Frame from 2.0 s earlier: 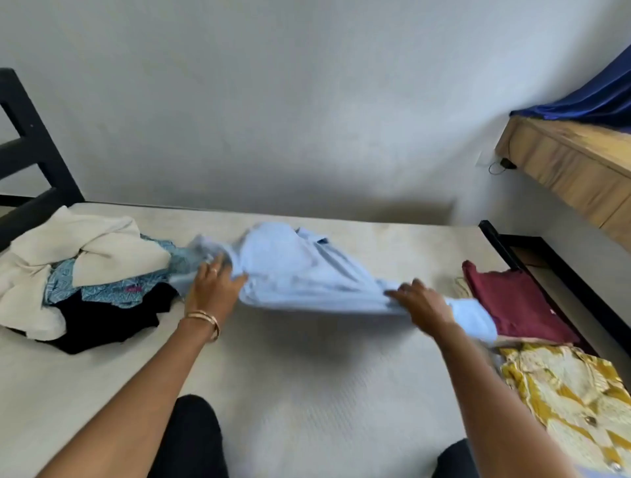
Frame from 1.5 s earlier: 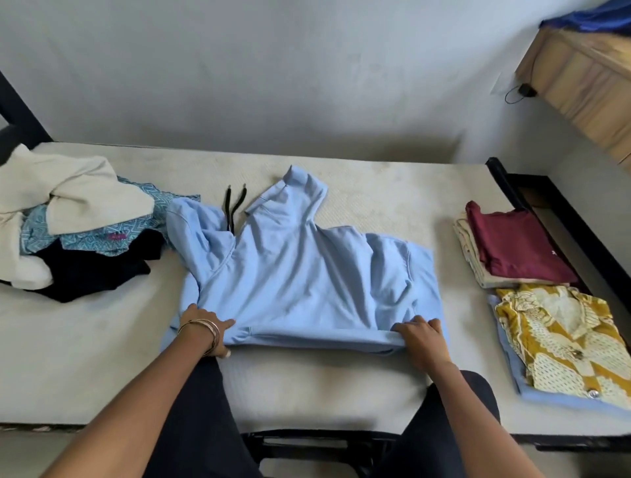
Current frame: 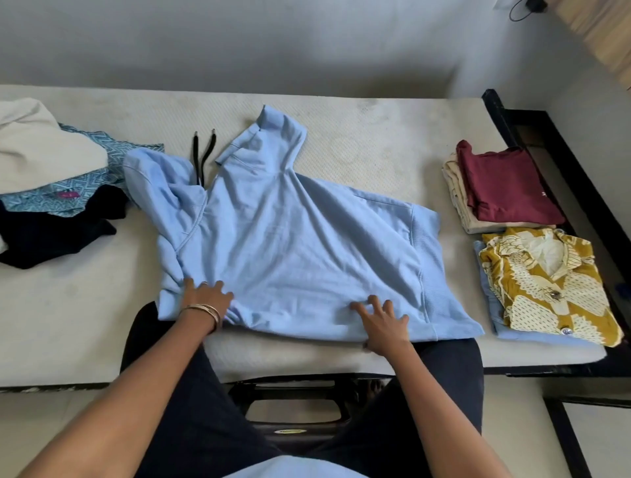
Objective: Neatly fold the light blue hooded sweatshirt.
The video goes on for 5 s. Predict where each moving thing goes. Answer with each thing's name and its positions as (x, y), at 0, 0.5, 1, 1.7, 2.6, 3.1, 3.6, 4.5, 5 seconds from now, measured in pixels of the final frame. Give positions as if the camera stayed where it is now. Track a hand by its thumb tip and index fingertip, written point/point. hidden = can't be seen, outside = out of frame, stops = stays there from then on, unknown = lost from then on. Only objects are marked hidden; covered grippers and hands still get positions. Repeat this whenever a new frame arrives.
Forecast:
light blue hooded sweatshirt: (301, 256) (297, 228) (291, 230) (293, 236) (301, 244) (299, 236) (290, 239) (294, 241) (296, 240)
left hand: (222, 314)/(232, 294) (219, 218)/(216, 202) (242, 256)/(239, 269) (200, 258)/(163, 245) (144, 168)/(148, 157) (251, 140)/(262, 109) (204, 294)/(212, 257) (251, 267)/(253, 257) unknown
right hand: (368, 349)/(356, 308) (427, 270)/(429, 264) (389, 284)/(390, 298) (395, 285)/(418, 277) (299, 306)/(305, 273) (305, 267)/(309, 260) (343, 212)/(348, 225) (362, 246)/(390, 230) unknown

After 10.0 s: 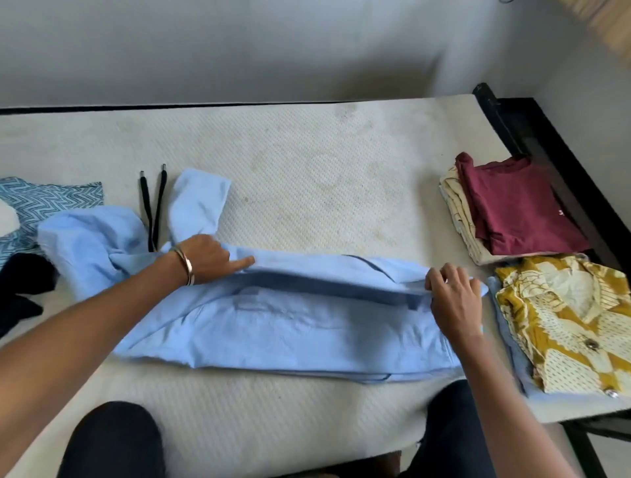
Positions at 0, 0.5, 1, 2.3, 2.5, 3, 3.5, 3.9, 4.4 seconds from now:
light blue hooded sweatshirt: (281, 306) (280, 317) (274, 318) (280, 309) (276, 308) (268, 313) (273, 319) (278, 321) (277, 315)
left hand: (227, 256)/(258, 257) (220, 313)/(247, 288) (185, 296)/(186, 293) (238, 282)/(242, 237) (232, 294)/(235, 239) (197, 261)/(182, 259) (269, 300)/(269, 277) (274, 325)/(277, 276) (269, 324)/(311, 301)
right hand: (452, 293)/(441, 287) (436, 346)/(423, 327) (317, 316)/(304, 312) (349, 289)/(374, 281) (359, 283)/(376, 272) (354, 286)/(362, 298) (364, 299)/(376, 294) (415, 291)/(433, 279) (387, 332)/(377, 295)

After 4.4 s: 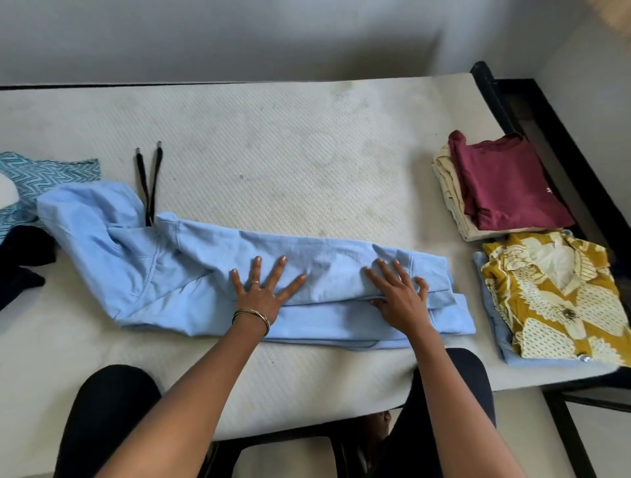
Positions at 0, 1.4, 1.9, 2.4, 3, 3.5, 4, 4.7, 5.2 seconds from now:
light blue hooded sweatshirt: (271, 286) (279, 288) (275, 284) (264, 298) (251, 304) (299, 294) (308, 292) (300, 290) (303, 294)
left hand: (264, 294)/(303, 272) (269, 309)/(311, 274) (120, 270)/(98, 288) (49, 250)/(64, 237) (124, 195)/(129, 207) (226, 281)/(228, 279) (234, 329)/(233, 282) (130, 219)/(125, 228) (254, 264)/(262, 241)
right hand: (376, 303)/(368, 268) (363, 270)/(396, 256) (224, 308)/(229, 262) (227, 312)/(214, 269) (227, 276)/(223, 258) (240, 283)/(239, 244) (274, 270)/(261, 260) (215, 307)/(215, 269) (295, 223)/(273, 231)

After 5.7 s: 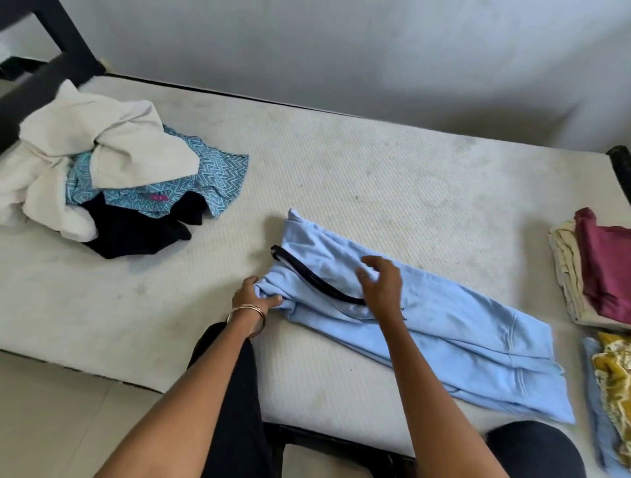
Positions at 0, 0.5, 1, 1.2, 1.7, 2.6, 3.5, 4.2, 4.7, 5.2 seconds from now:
light blue hooded sweatshirt: (406, 320) (399, 315) (400, 319) (401, 315) (411, 317) (409, 316) (505, 339) (488, 340) (451, 308) (397, 355)
left hand: (282, 301)/(262, 279) (249, 294)/(259, 281) (269, 270)/(270, 280) (291, 261)/(274, 253) (317, 263)/(307, 257) (303, 259)/(293, 255) (486, 295)/(505, 291) (443, 327)/(419, 319) (358, 255)/(389, 269) (369, 341)/(349, 319)
right hand: (352, 273)/(357, 261) (359, 301)/(342, 277) (339, 301)/(333, 275) (363, 308)/(363, 280) (390, 323)/(392, 297) (391, 293)/(398, 277) (526, 336)/(532, 326) (497, 349)/(498, 397) (490, 322)/(494, 308) (434, 338)/(465, 336)

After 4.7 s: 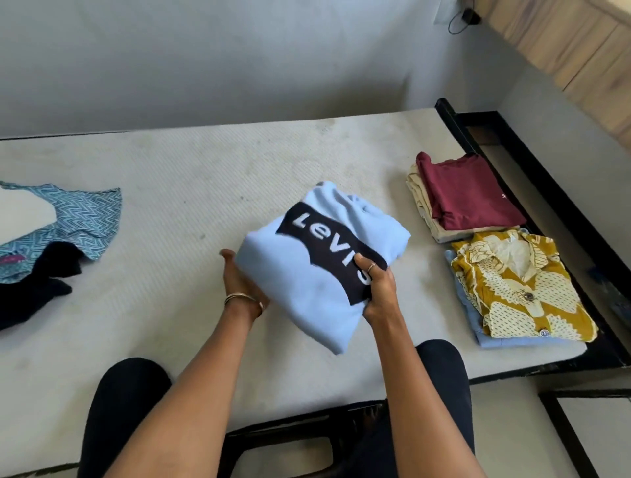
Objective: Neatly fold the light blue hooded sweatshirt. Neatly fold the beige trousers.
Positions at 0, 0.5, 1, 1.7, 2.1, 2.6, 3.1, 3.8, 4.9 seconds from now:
light blue hooded sweatshirt: (323, 261) (301, 319) (302, 308) (305, 305) (305, 317) (304, 318) (345, 233) (380, 180) (334, 197)
left hand: (231, 245)/(267, 248) (276, 318)/(258, 307) (281, 266)/(269, 253) (270, 269)/(260, 286) (264, 316)/(251, 334) (275, 309)/(269, 309) (318, 234)/(318, 224) (357, 232)/(338, 212) (102, 294)/(103, 281)
right hand: (351, 261)/(356, 249) (330, 293)/(358, 283) (346, 263)/(349, 261) (354, 261)/(360, 277) (342, 302)/(351, 320) (331, 313)/(342, 326) (378, 233)/(381, 226) (365, 244)/(371, 209) (192, 265)/(189, 257)

